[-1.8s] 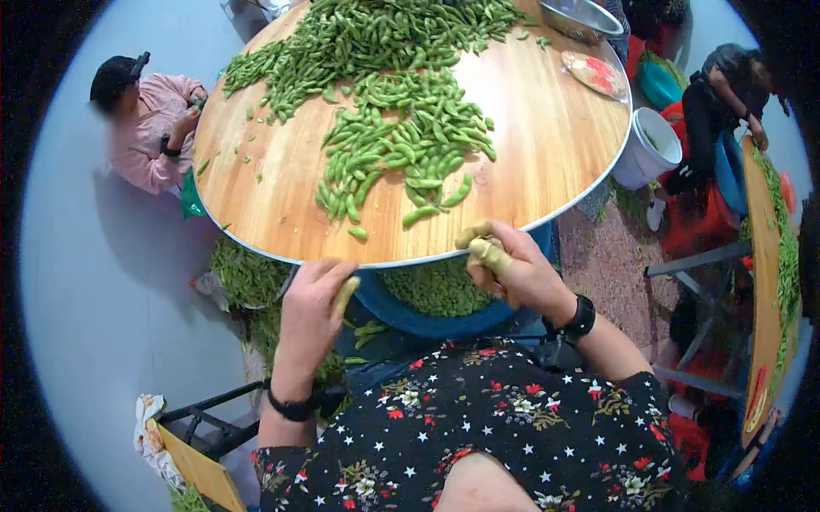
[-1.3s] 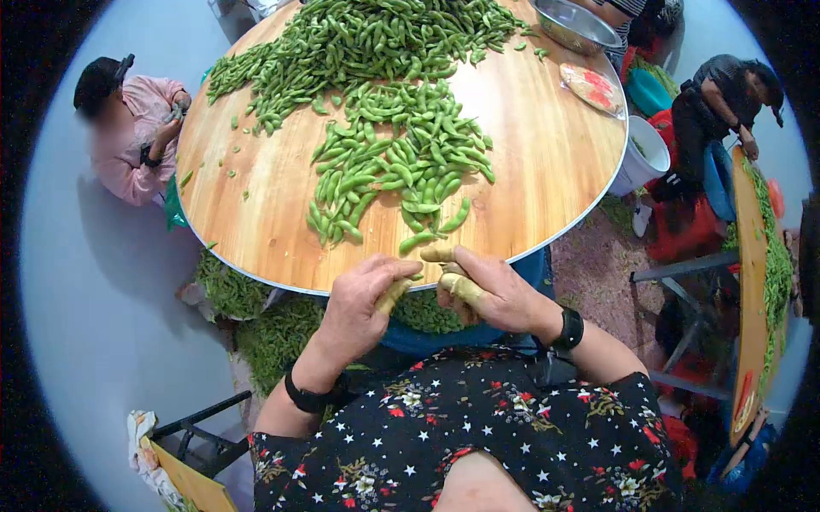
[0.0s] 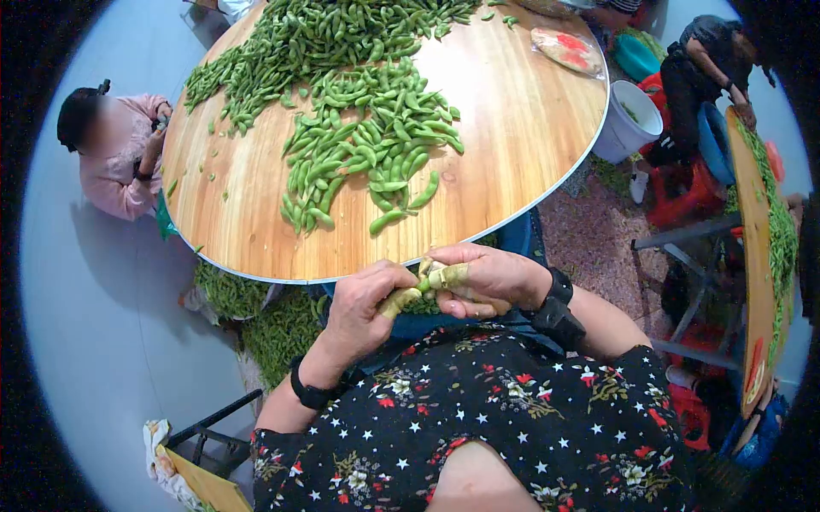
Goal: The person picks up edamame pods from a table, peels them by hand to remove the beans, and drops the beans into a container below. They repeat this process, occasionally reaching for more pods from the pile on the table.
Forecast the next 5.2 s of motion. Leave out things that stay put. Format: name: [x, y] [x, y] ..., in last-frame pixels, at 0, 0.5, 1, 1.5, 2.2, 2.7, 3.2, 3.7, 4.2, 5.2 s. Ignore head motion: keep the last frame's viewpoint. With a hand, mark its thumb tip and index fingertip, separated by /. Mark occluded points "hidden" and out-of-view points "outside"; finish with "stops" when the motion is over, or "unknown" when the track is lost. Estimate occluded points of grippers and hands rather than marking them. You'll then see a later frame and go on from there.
small wooden-handled knife: [442, 276] [441, 253] [444, 255] [444, 252] [449, 247] [437, 244] [440, 246] [441, 254] [445, 262] [452, 274]
short edamame pod: [423, 284] [422, 269] [424, 257] [424, 260] hidden hidden hidden hidden hidden hidden
green edamame pod: [386, 220] [386, 220] [386, 220] [386, 220] [395, 199] [410, 226] [404, 246] [415, 249] [425, 266] [411, 254]
left hand: [410, 293]/[413, 284] [404, 283]/[413, 264] [413, 268]/[415, 258] [412, 266]/[414, 254] [387, 218]/[398, 188] [402, 247]/[402, 218] [395, 259]/[399, 238] [403, 261]/[401, 248] [405, 279]/[413, 264] [418, 269]/[418, 259]
right hand: [430, 274]/[419, 287] [424, 263]/[429, 271] [431, 263]/[440, 253] [433, 266]/[431, 259] [442, 253]/[433, 259] [430, 239]/[419, 233] [438, 245]/[431, 234] [439, 266]/[427, 247] [437, 269]/[438, 273] [434, 252]/[427, 261]

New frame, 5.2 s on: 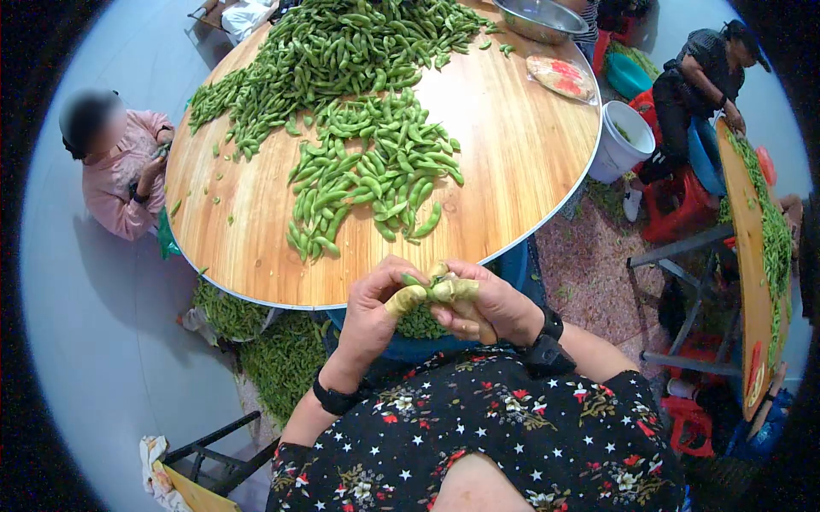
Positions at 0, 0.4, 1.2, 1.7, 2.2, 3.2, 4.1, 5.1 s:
small wooden-handled knife: [455, 301] [446, 302] [443, 300] [457, 310] [458, 299] [443, 290] [443, 273] [452, 248]
green edamame pod: [415, 282] [411, 284] [424, 292] [430, 305] [430, 280] [417, 284] [427, 282] [434, 263]
left hand: [424, 296]/[423, 287] [414, 288]/[417, 277] [409, 305]/[416, 287] [416, 315]/[422, 301] [409, 303]/[420, 277] [403, 295]/[405, 278] [415, 293]/[422, 282] [420, 281]/[429, 267]
right hand: [438, 280]/[431, 288] [432, 312]/[426, 304] [434, 306]/[445, 297] [439, 295]/[434, 315] [436, 278]/[433, 288] [443, 305]/[445, 298] [435, 278]/[437, 291] [433, 260]/[429, 261]

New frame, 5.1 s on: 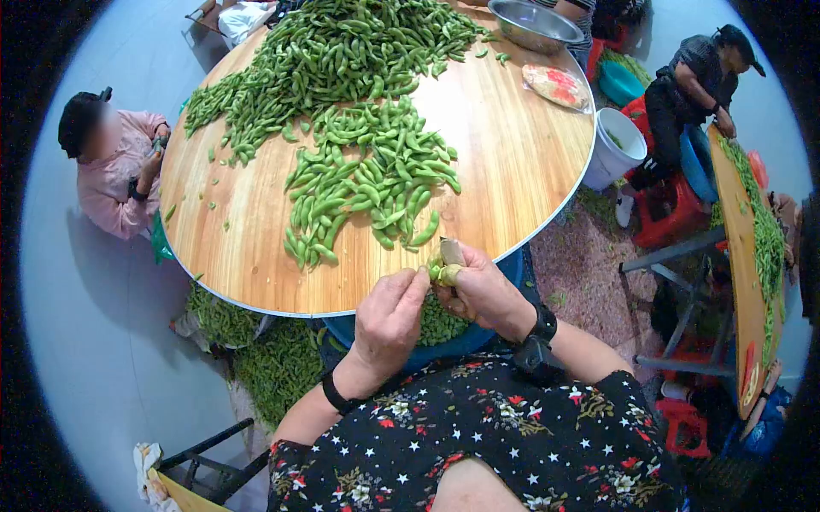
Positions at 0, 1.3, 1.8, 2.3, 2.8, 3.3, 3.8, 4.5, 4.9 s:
small wooden-handled knife: [451, 256] [430, 302] [431, 281] [425, 261] [430, 264] [440, 276] [459, 315] [460, 319] [445, 298]
green edamame pod: hidden hidden [361, 211] [400, 229] [408, 242] [415, 255] [425, 286] [431, 285] [423, 286]
left hand: [420, 289]/[429, 275] [336, 269]/[329, 250] [342, 229]/[354, 211] [387, 247]/[387, 232] [395, 269]/[398, 234] [401, 280]/[408, 241] [413, 308]/[420, 270] [422, 310]/[422, 281] [404, 293]/[414, 282]
right hand: [433, 268]/[429, 268] [428, 314]/[425, 302] [426, 290]/[418, 289] [416, 241]/[402, 233] [423, 256]/[410, 244] [434, 271]/[413, 254] [439, 290]/[421, 285] [442, 291]/[432, 297] [438, 295]/[435, 299]

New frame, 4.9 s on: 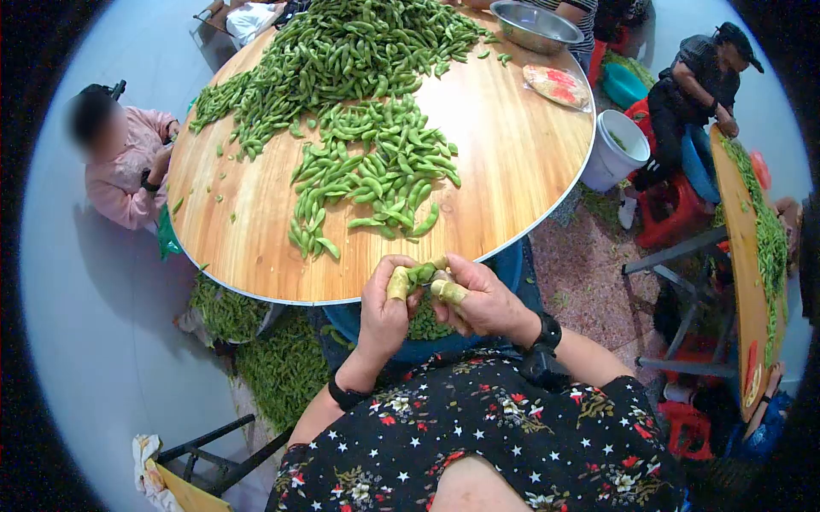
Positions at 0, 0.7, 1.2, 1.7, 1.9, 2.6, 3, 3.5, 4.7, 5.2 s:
small wooden-handled knife: [443, 284] [451, 281] [451, 292] [442, 304] [451, 289] [435, 300] [429, 262] [442, 260] hidden hidden
green edamame pod: [422, 273] [437, 302] [439, 305] [430, 317] [440, 304] hidden hidden hidden hidden hidden
green edamame pod: hidden hidden hidden hidden hidden [373, 179] [408, 236] [421, 239] [423, 277] [427, 291]
left hand: [403, 280]/[413, 270] [429, 311]/[429, 292] [433, 311]/[440, 295] [427, 314]/[433, 300] [423, 317]/[434, 296] [362, 190]/[376, 177] [407, 243]/[401, 225] [412, 262]/[414, 234] [410, 289]/[411, 279] [422, 313]/[425, 291]
right hand: [436, 281]/[433, 286] [447, 299]/[455, 287] [447, 309]/[455, 295] [442, 317]/[441, 302] [448, 306]/[447, 291] [428, 306]/[425, 302] [422, 263]/[405, 254] [432, 255]/[419, 249] [429, 288]/[435, 285] [429, 301]/[435, 284]

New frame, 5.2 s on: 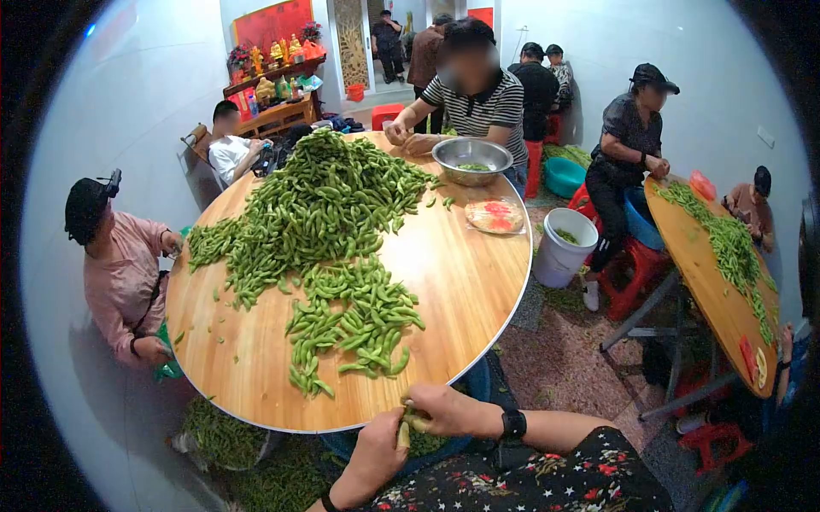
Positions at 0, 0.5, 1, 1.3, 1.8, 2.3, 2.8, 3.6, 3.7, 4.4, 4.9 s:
small wooden-handled knife: hidden [425, 397] [424, 401] [422, 405] [419, 405] [414, 420] [419, 412] [405, 396] [407, 398] [424, 411] [422, 420]
green edamame pod: [407, 412] [414, 415] [391, 400] [399, 397] [400, 401] hidden hidden hidden hidden hidden hidden
green edamame pod: hidden hidden hidden hidden hidden hidden [360, 344] [386, 379] [387, 378] [397, 392] [399, 398]
left hand: [406, 429]/[406, 412] [407, 433]/[406, 416] [382, 416]/[382, 415] [393, 418]/[389, 415] [408, 429]/[401, 427] [348, 459]/[333, 454] [361, 352]/[356, 343] [377, 396]/[380, 381] [377, 395]/[379, 373] [390, 403]/[396, 384] [390, 412]/[390, 399]
right hand: [411, 419]/[413, 406] [422, 407]/[421, 399] [415, 408]/[414, 403] [400, 401]/[403, 413] [401, 408]/[403, 415] [411, 428]/[405, 420] [405, 418]/[404, 414] [397, 391]/[388, 385] [398, 390]/[388, 385] [402, 393]/[394, 398] [403, 406]/[401, 410]

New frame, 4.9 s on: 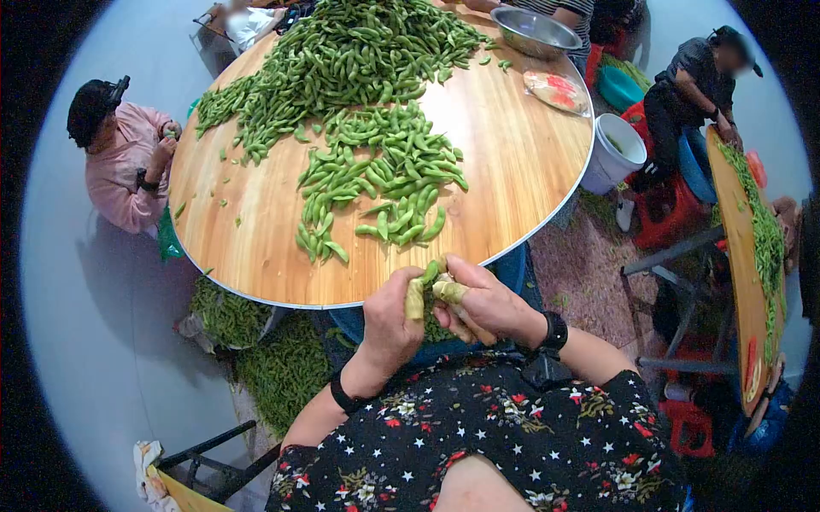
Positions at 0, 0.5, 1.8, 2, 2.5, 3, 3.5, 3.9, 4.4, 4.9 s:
small wooden-handled knife: [455, 306] [457, 272] [438, 290] [435, 293] [455, 243] [450, 261] [444, 268] [450, 286] [454, 296] [460, 266]
green edamame pod: [368, 230] [368, 230] [368, 230] [368, 230] [371, 244] [414, 249] [425, 247] [434, 271] [430, 271] [424, 268]
left hand: [417, 291]/[419, 273] [423, 297]/[429, 275] [327, 368]/[340, 344] [352, 268]/[364, 246] [376, 255]/[376, 230] [399, 260]/[405, 252] [406, 269]/[415, 241] [412, 296]/[432, 264] [415, 292]/[419, 267] [415, 281]/[420, 277]
right hand: [434, 284]/[430, 289] [440, 287]/[451, 264] [445, 320]/[437, 309] [429, 302]/[428, 295] [444, 243]/[429, 225] [441, 259]/[421, 250] [434, 262]/[421, 259] [437, 286]/[422, 279] [436, 269]/[425, 276] [438, 276]/[445, 258]

